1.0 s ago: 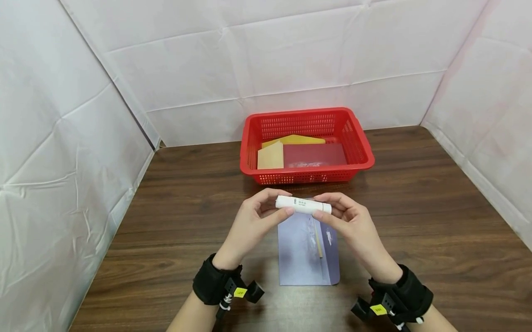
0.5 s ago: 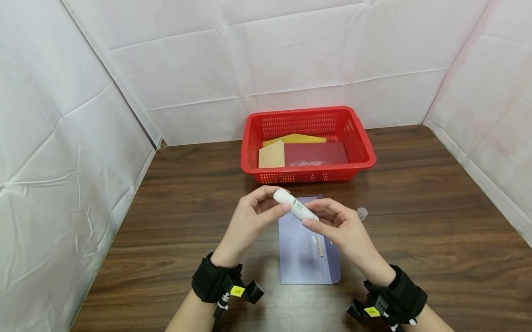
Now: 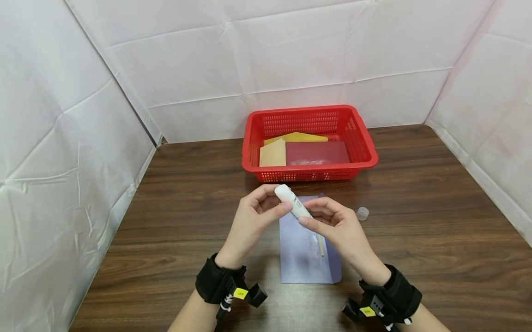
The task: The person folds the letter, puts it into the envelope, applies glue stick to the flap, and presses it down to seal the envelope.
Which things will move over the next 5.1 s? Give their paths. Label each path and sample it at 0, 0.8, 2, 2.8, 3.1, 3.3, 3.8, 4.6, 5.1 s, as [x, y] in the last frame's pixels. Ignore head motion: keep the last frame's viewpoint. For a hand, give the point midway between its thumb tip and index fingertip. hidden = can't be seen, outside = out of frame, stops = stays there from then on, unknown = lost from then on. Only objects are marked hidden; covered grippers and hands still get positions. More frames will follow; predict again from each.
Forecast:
white glue stick: [293, 203] [287, 208] [286, 216] stops
left hand: [291, 196] [289, 204] [288, 211] stops
right hand: [304, 212] [332, 207] [329, 215] [311, 220] [311, 227] [310, 230] [310, 232] [311, 234] [311, 239]

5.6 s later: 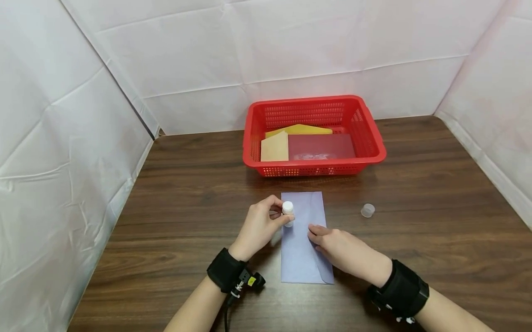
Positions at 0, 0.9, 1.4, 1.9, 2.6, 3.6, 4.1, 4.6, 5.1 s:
right hand: [314, 239] [315, 243] [313, 238] [314, 240] [311, 225] [314, 236] [316, 244] [317, 252] [315, 241]

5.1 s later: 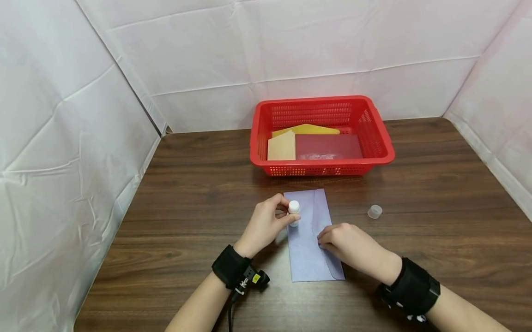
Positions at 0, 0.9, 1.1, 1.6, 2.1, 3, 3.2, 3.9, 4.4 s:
right hand: [320, 242] [315, 211] [316, 213] [322, 232] [321, 232] [319, 224] [319, 224] [319, 229] [319, 231]

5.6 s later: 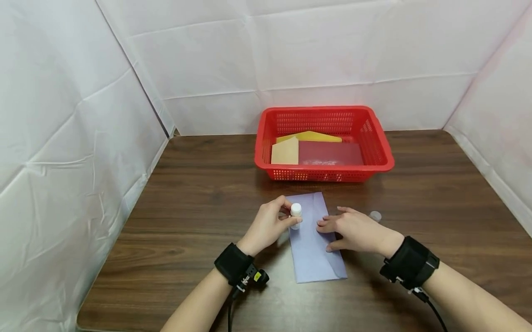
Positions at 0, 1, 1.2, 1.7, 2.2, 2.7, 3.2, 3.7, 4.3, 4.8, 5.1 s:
white glue stick: [296, 216] [296, 217] [296, 217] [296, 216] [296, 216] [296, 217] [296, 216] [296, 217] [293, 215] [296, 202] [301, 204]
left hand: [298, 213] [298, 215] [299, 215] [298, 215] [299, 215] [299, 214] [299, 214] [299, 215] [296, 211] [291, 199] [295, 199]

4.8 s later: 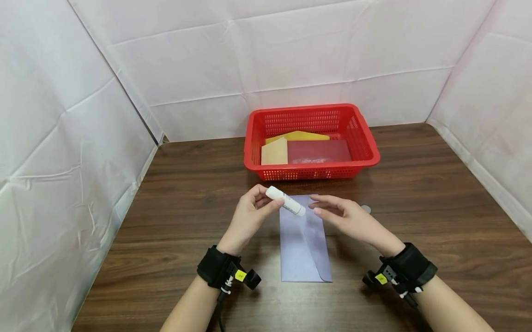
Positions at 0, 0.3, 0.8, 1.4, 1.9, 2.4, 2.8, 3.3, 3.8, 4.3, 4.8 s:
white glue stick: [286, 201] [291, 203] [296, 210] [296, 207] [296, 205] [293, 203] [294, 204] stops
left hand: [281, 198] [285, 199] [290, 205] [288, 203] [288, 201] [283, 201] [284, 202] [285, 199] [283, 199] [285, 203] [286, 204]
right hand: [313, 205] [311, 206] [316, 215] [313, 217] [313, 217] [313, 209] [313, 209] [313, 213] [314, 214] [314, 208] [316, 208]

